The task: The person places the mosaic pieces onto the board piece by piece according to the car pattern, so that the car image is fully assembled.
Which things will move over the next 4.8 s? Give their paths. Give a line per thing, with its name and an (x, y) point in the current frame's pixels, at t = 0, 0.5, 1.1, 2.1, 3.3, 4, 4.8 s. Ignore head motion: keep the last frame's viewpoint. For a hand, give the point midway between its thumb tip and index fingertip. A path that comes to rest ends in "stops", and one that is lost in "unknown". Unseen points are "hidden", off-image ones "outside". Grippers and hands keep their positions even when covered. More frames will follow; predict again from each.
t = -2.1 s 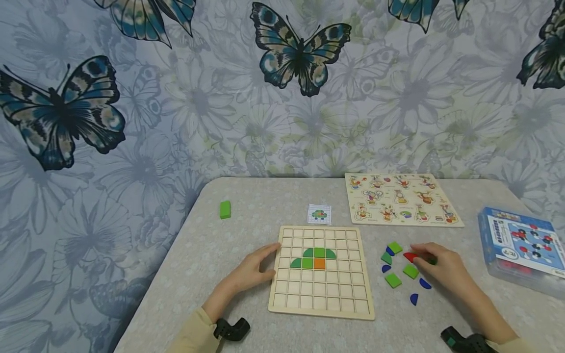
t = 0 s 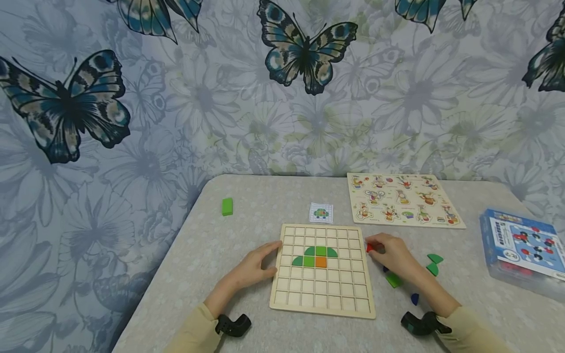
red quarter-circle piece: (369, 248) (365, 238) (332, 258) (333, 263) stops
right hand: (360, 246) (353, 238) (320, 257) (332, 252) (430, 258) (425, 257) (422, 254)

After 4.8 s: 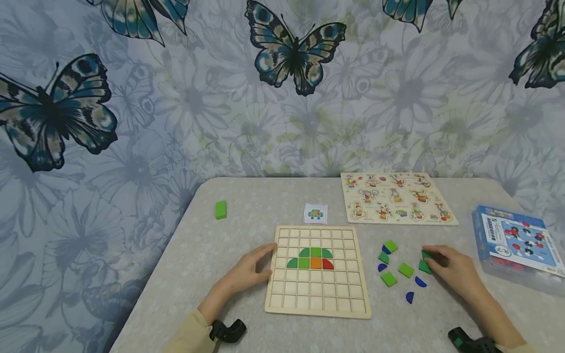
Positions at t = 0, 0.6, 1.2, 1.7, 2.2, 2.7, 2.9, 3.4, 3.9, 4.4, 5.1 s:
dark green quarter-circle piece: (426, 255) (367, 248) (340, 261) stops
dark green quarter-circle piece: (384, 258) (384, 258) (384, 258) (384, 258) (384, 258) (384, 258) (384, 258) (382, 256) (381, 255) (381, 257) (330, 248)
right hand: (416, 252) (357, 247) (328, 260) (327, 264) (326, 264) (370, 249) (376, 254) (369, 257) (367, 255) (372, 256) (325, 248)

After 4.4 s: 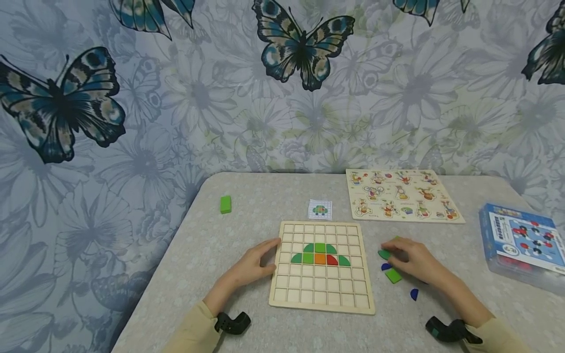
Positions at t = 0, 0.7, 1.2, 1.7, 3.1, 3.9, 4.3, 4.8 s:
dark green quarter-circle piece: (385, 254) (335, 244) (297, 264) (295, 269) stops
light green square piece: (396, 243) (396, 243) (396, 243) (396, 243) (396, 243) (398, 241) (400, 239) (363, 237)
right hand: (377, 253) (329, 244) (289, 264) (287, 269) (390, 229) (391, 239) (391, 236) (354, 236)

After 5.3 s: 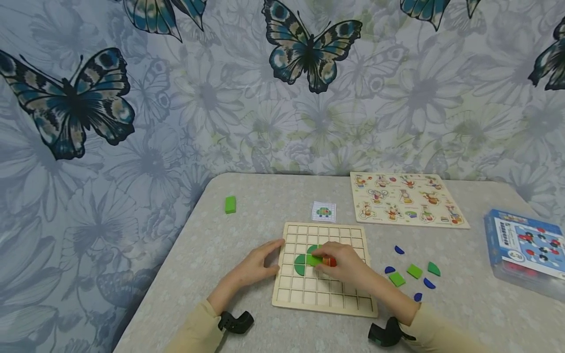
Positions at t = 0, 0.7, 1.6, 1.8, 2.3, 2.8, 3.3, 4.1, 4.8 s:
light green square piece: (397, 279) (397, 279) (397, 279) (397, 279) (396, 278) (395, 273) (379, 259) (323, 271) (323, 271)
right hand: (307, 261) (301, 271) (353, 261) (374, 266) (387, 273) (384, 273) (369, 259) (313, 269) (313, 273)

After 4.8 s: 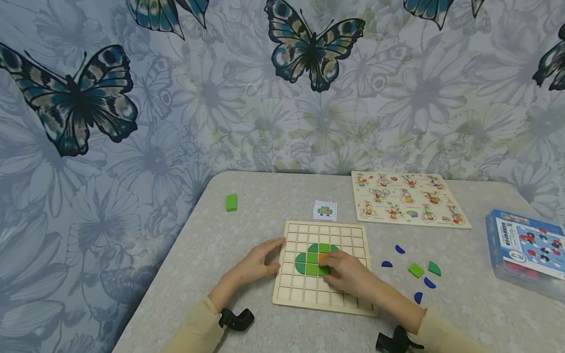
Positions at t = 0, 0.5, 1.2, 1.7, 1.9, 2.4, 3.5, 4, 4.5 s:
light green square piece: (416, 270) (416, 270) (416, 270) (415, 270) (414, 268) (374, 256) (336, 272) stops
right hand: (313, 272) (356, 253) (409, 268) (406, 270) (406, 267) (365, 256) (327, 270) (376, 255) (426, 262)

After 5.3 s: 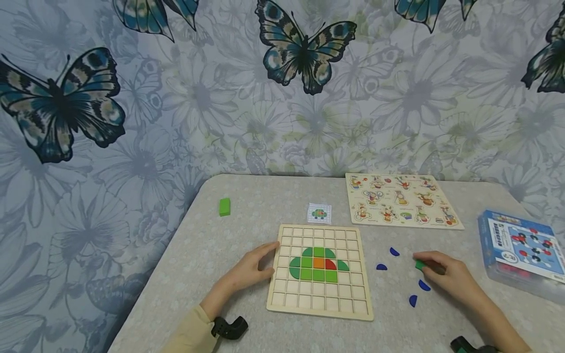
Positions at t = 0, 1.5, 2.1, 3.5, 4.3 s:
dark green quarter-circle piece: (419, 266) (407, 254) (357, 267) (344, 277) (344, 277)
right hand: (409, 261) (394, 254) (345, 267) (347, 260) (386, 252)

